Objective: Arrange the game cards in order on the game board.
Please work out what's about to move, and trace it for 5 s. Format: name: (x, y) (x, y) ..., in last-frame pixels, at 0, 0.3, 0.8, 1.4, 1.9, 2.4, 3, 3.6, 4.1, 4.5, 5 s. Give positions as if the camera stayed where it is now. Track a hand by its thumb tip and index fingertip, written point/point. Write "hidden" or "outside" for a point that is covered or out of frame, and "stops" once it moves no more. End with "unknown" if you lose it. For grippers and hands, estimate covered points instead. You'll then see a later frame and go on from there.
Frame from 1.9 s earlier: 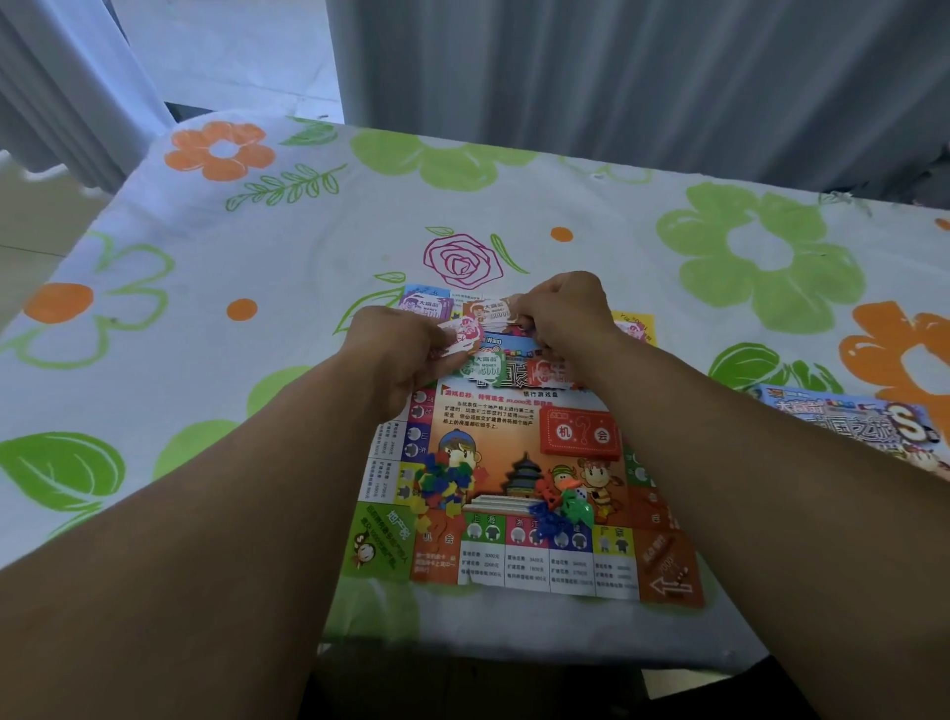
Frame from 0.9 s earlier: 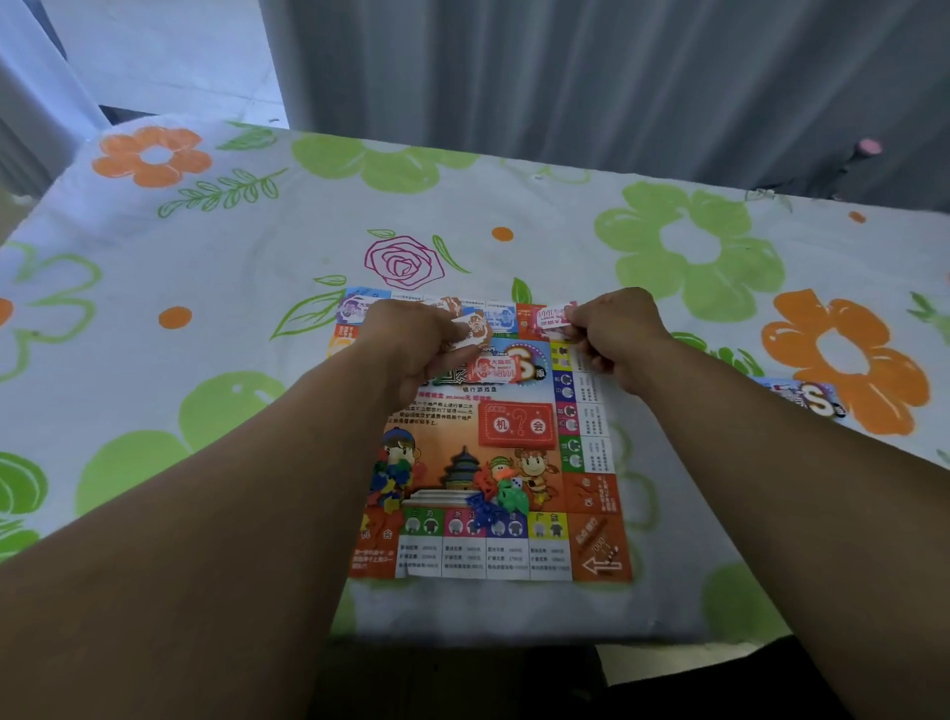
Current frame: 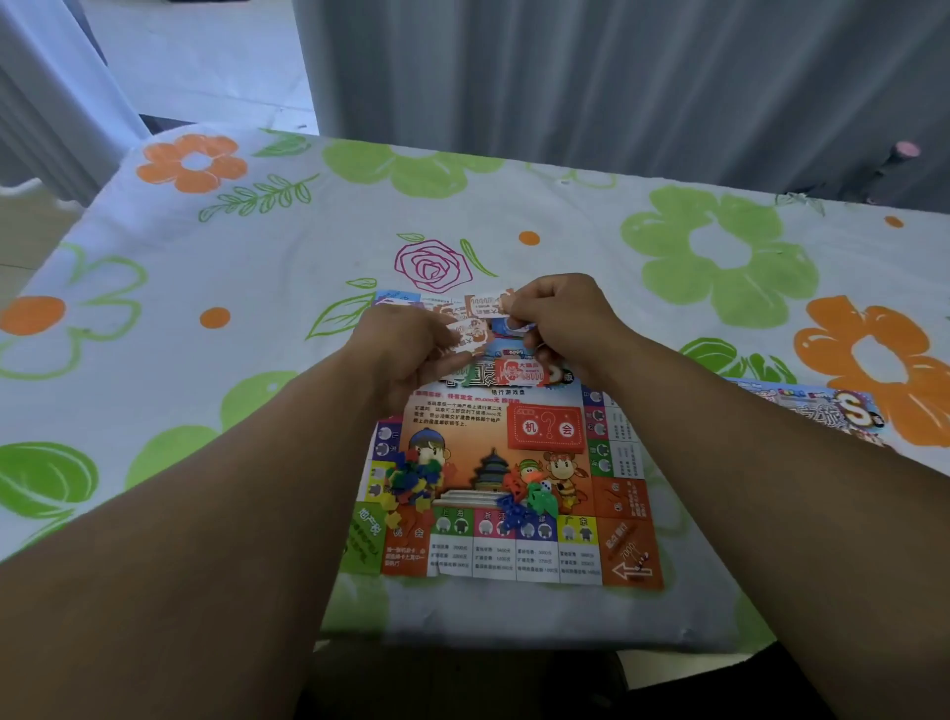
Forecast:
stack of game banknote cards: (466, 336) (433, 340) (433, 340) (432, 339) (426, 341) (426, 337) (421, 341) (443, 334) (465, 334) (474, 340) (482, 350)
brown banknote card: (488, 306) (465, 308) hidden hidden hidden hidden hidden hidden hidden hidden hidden
brown banknote card: (466, 336) (433, 340) (432, 318) (460, 312) hidden hidden hidden hidden hidden hidden hidden
brown banknote card: hidden hidden hidden (432, 339) (443, 310) (454, 314) hidden hidden hidden hidden hidden
brown banknote card: hidden hidden hidden hidden (426, 341) (426, 335) (455, 313) hidden hidden hidden hidden
red banknote card: hidden hidden hidden hidden hidden hidden (420, 341) (449, 324) (520, 365) (522, 366) (534, 375)
red banknote card: hidden hidden hidden hidden hidden hidden hidden hidden (465, 331) (477, 335) (499, 333)
left hand: (456, 345)/(459, 335) (424, 347)/(426, 344) (430, 333)/(428, 337) (429, 337)/(422, 341) (427, 338)/(421, 340) (429, 329)/(419, 338) (427, 337)/(418, 340) (449, 319)/(444, 327) (463, 335)/(454, 330) (479, 340)/(466, 339) (497, 342)/(482, 343)
right hand: (508, 304)/(511, 315) (488, 312)/(489, 320) (441, 307)/(453, 324) (478, 305)/(487, 317) (457, 296)/(467, 312) (460, 290)/(474, 314) (473, 298)/(480, 319) (460, 314)/(476, 330) (544, 347)/(555, 364) (543, 352)/(551, 368) (517, 316)/(531, 345)

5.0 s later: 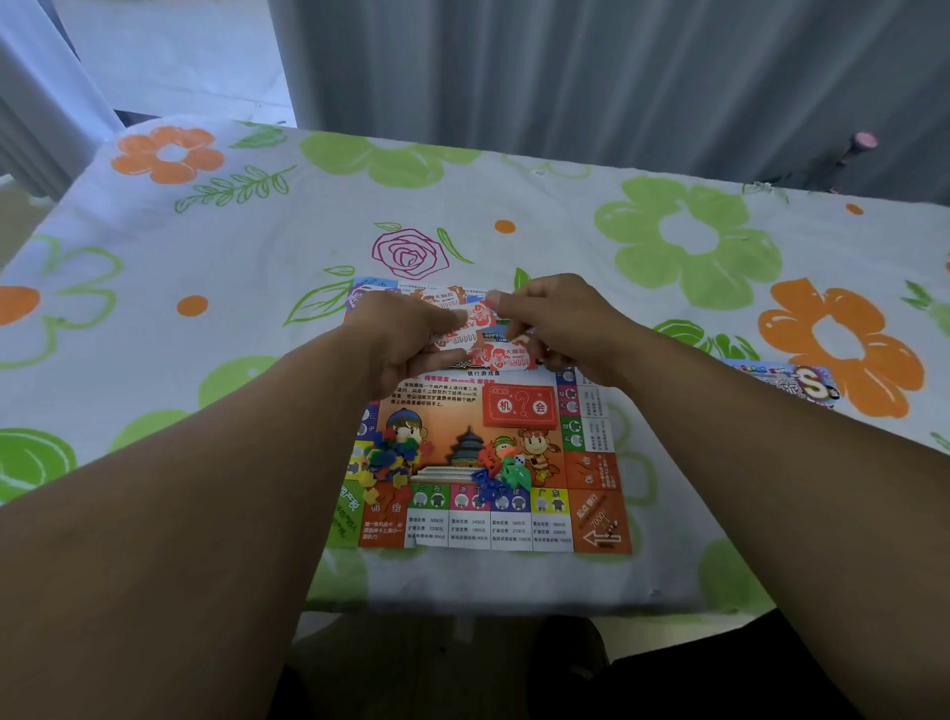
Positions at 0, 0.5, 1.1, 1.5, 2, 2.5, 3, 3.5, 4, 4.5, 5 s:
stack of game banknote cards: (457, 333) (448, 329) (441, 337) (400, 334) (413, 327) (452, 323) (493, 320) (504, 327) (501, 326) (476, 330) (442, 323)
red banknote card: (473, 316) (504, 344) (506, 354) (506, 354) (506, 354) (506, 354) (506, 354) (506, 354) (506, 354) hidden hidden
brown banknote card: hidden (448, 329) (458, 307) (432, 296) (424, 300) stops
pink banknote card: hidden hidden (441, 338) (400, 334) (416, 322) (502, 289) (557, 312) hidden hidden hidden hidden
pink banknote card: hidden hidden hidden hidden hidden (451, 322) (497, 314) (528, 297) (561, 311) hidden hidden
red banknote card: hidden hidden hidden hidden hidden hidden hidden (503, 328) (502, 324) (492, 318) (501, 352)
left hand: (470, 323)/(457, 326) (446, 330)/(442, 322) (448, 326)/(440, 329) (402, 330)/(396, 331) (412, 323)/(404, 328) (450, 322)/(443, 317) (495, 317)/(488, 321) (512, 314)/(503, 322) (500, 325)/(494, 325) (482, 318)/(472, 321) (441, 327)/(437, 321)
right hand: (490, 298)/(505, 327) (524, 335)/(534, 338) (473, 309)/(483, 323) (448, 288)/(461, 306) (430, 276)/(448, 301) (515, 280)/(522, 294) (569, 285)/(599, 306) (540, 296)/(551, 306) (576, 290)/(596, 307) (507, 313)/(523, 323) (521, 335)/(541, 343)

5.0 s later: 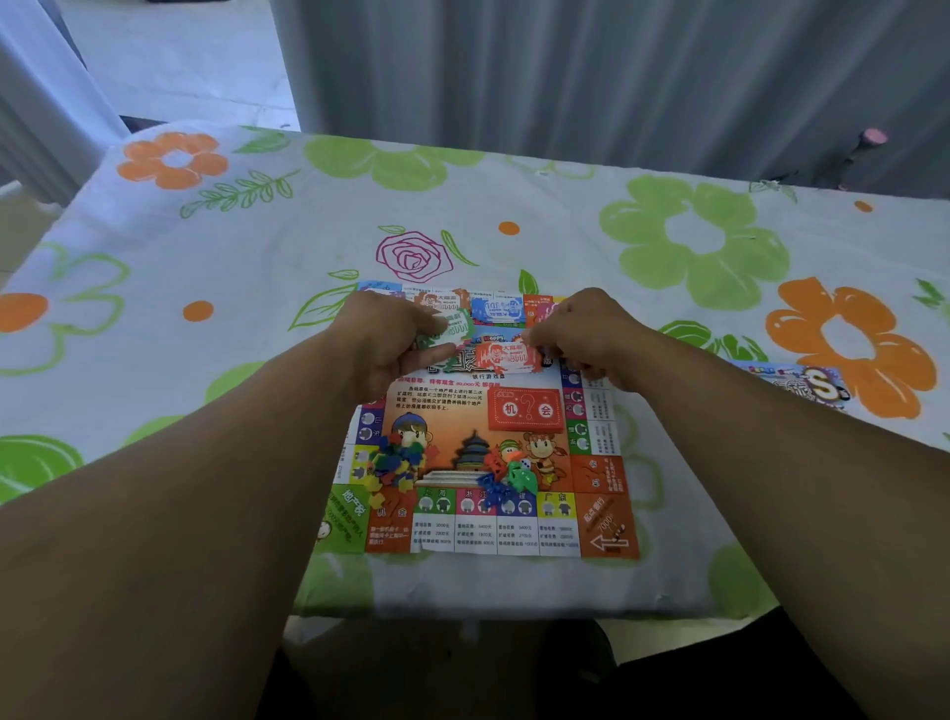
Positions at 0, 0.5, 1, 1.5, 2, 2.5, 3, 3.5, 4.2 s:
stack of game banknote cards: (447, 327) (426, 334) (367, 343) (384, 343) (375, 338) (394, 333) (417, 335) (421, 326) (352, 335)
green banknote card: (450, 324) (436, 317) (422, 350) hidden hidden hidden hidden hidden hidden
green banknote card: hidden hidden (374, 342) (398, 332) (432, 344) (429, 356) stops
yellow banknote card: hidden hidden hidden hidden (375, 338) (396, 332) (423, 308) (504, 278) (393, 318)
left hand: (446, 330)/(441, 324) (434, 327)/(425, 328) (369, 342)/(371, 340) (394, 325)/(386, 334) (370, 339)/(375, 337) (397, 330)/(389, 336) (409, 335)/(407, 330) (421, 327)/(416, 324) (349, 330)/(342, 330)
right hand: (526, 338)/(546, 346) (449, 320)/(463, 328) (436, 344)/(447, 347) (392, 315)/(409, 327) (445, 330)/(454, 338) (431, 303)/(448, 328) (444, 300)/(453, 311) (519, 272)/(528, 285) (411, 316)/(424, 325)

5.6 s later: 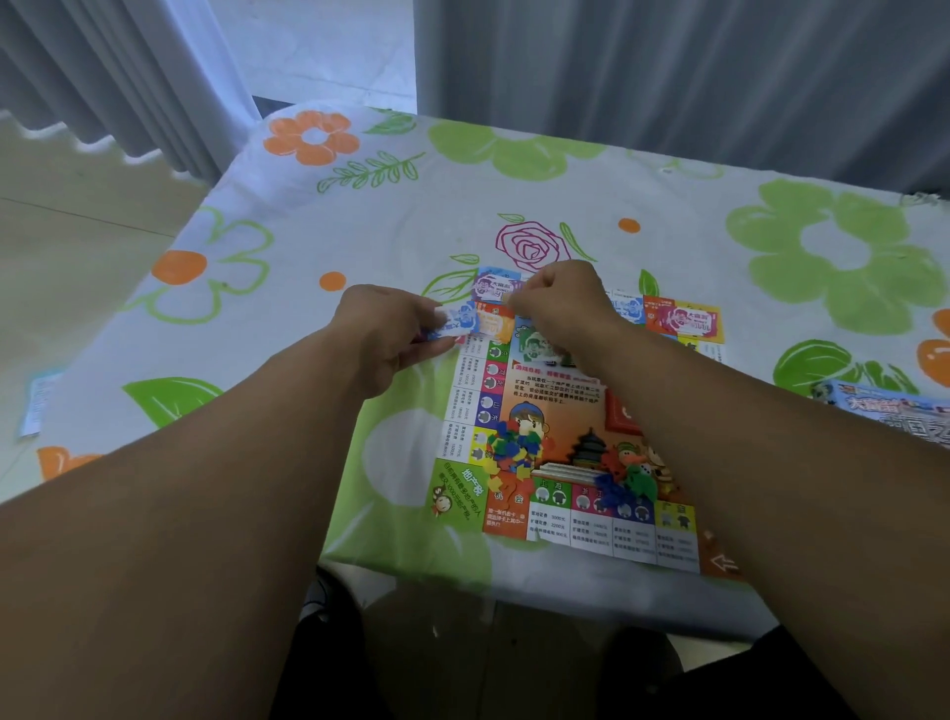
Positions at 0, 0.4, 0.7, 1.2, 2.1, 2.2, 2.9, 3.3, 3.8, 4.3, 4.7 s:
stack of game banknote cards: (453, 321) (490, 319) (526, 316) (560, 318) (574, 321) (575, 321) (468, 314) (454, 313) (494, 311) (554, 306) (620, 311)
blue banknote card: (453, 321) (508, 298) (605, 285) (614, 306) hidden hidden hidden hidden hidden hidden hidden
blue banknote card: hidden hidden (523, 317) (561, 310) (615, 307) stops
yellow banknote card: hidden hidden hidden hidden (573, 320) (574, 319) (516, 308) (489, 318) stops
pink banknote card: hidden hidden hidden hidden hidden hidden (468, 314) (454, 313) (500, 304) (609, 284) (693, 302)
pink banknote card: hidden hidden hidden hidden hidden hidden hidden hidden hidden (554, 306) (624, 307)
left hand: (443, 323)/(442, 321) (492, 310)/(483, 319) (527, 314)/(520, 315) (564, 313)/(550, 318) (562, 328)/(562, 322) (565, 325)/(557, 323) (465, 306)/(458, 314) (450, 308)/(443, 314) (497, 300)/(489, 310) (542, 314)/(542, 308) (609, 309)/(602, 308)
right hand: (502, 297)/(524, 305) (525, 292)/(536, 306) (625, 284)/(626, 298) (631, 293)/(650, 310) (637, 292)/(658, 306) (633, 287)/(653, 301) (538, 307)/(549, 315) (509, 314)/(519, 325) (513, 290)/(525, 308) (625, 280)/(630, 296) (707, 295)/(718, 308)

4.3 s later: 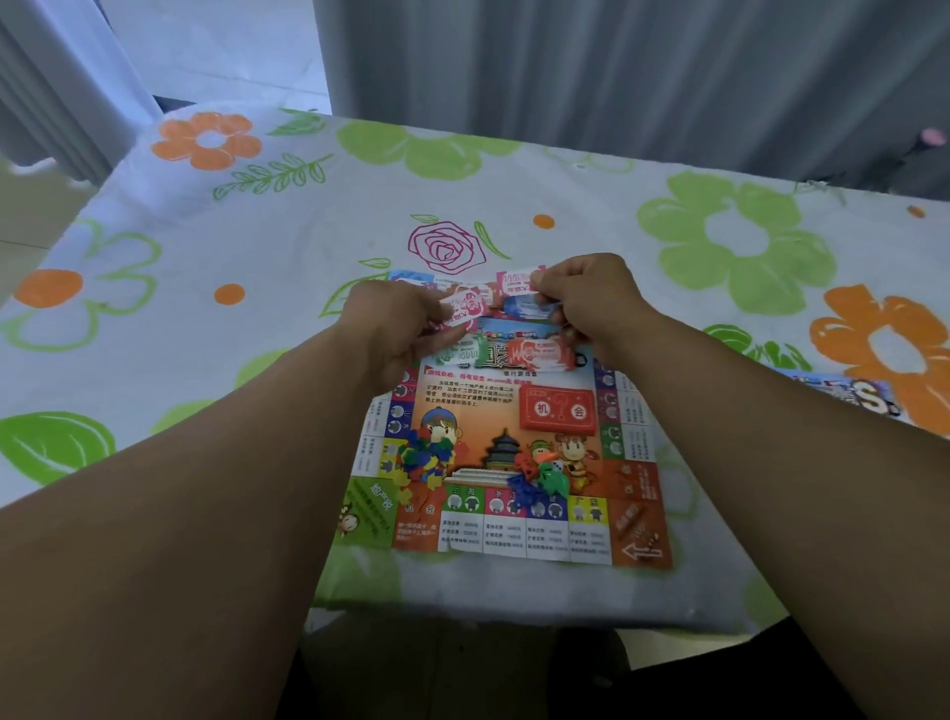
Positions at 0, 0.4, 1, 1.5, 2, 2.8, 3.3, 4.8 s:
stack of game banknote cards: (463, 307) (528, 309) (554, 322) (568, 317) hidden hidden hidden hidden
pink banknote card: (518, 282) (602, 295) hidden hidden hidden hidden hidden hidden
pink banknote card: (463, 307) (532, 305) (568, 304) (608, 313) hidden hidden hidden hidden
pink banknote card: hidden hidden (551, 322) (565, 317) (603, 301) (607, 310) stops
left hand: (450, 316)/(452, 310) (517, 307)/(511, 307) (553, 312)/(547, 311) (554, 320)/(549, 315) (541, 312)/(545, 317) (519, 366)/(526, 318) (526, 355)/(539, 329) (525, 357)/(537, 328)
right hand: (533, 277)/(539, 293) (615, 287)/(625, 299) (583, 292)/(588, 306) (615, 289)/(643, 300) (614, 294)/(625, 305) (565, 374)/(561, 339) stops

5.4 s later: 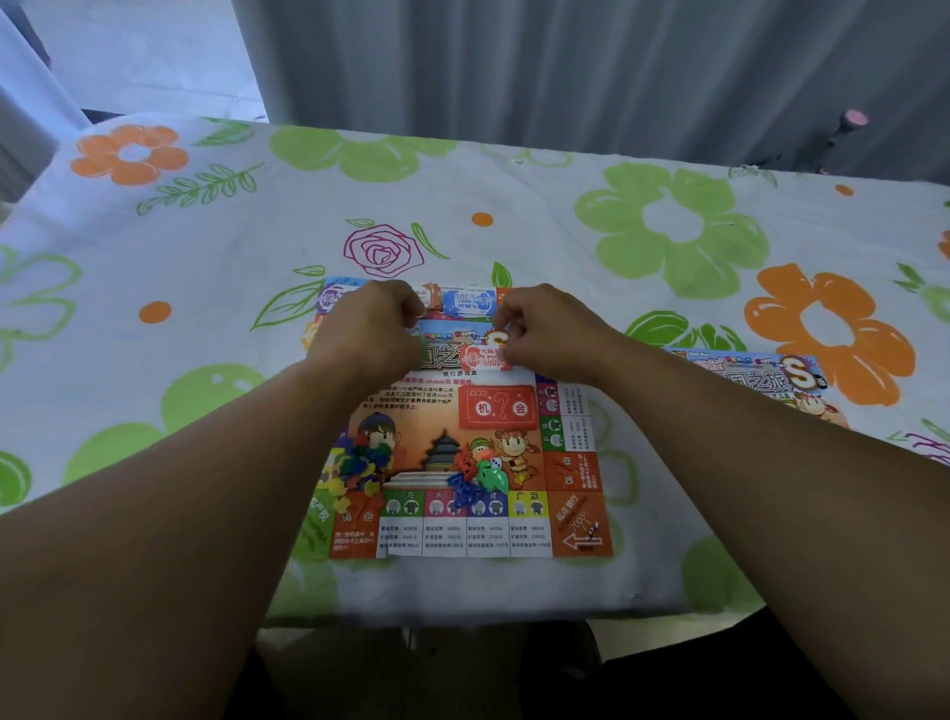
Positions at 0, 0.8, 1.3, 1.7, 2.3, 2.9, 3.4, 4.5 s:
left hand: (399, 341)/(422, 314) (369, 360)/(390, 315) (383, 361)/(406, 320) (384, 362)/(410, 321) (382, 355)/(406, 317) (379, 344)/(390, 314) (377, 334)/(385, 312) (327, 295)/(335, 286)
right hand: (503, 352)/(494, 331) (414, 364)/(417, 335) (429, 360)/(429, 341) (426, 364)/(432, 342) (431, 360)/(435, 343) (434, 367)/(438, 343) (432, 365)/(434, 343) (448, 332)/(443, 322)

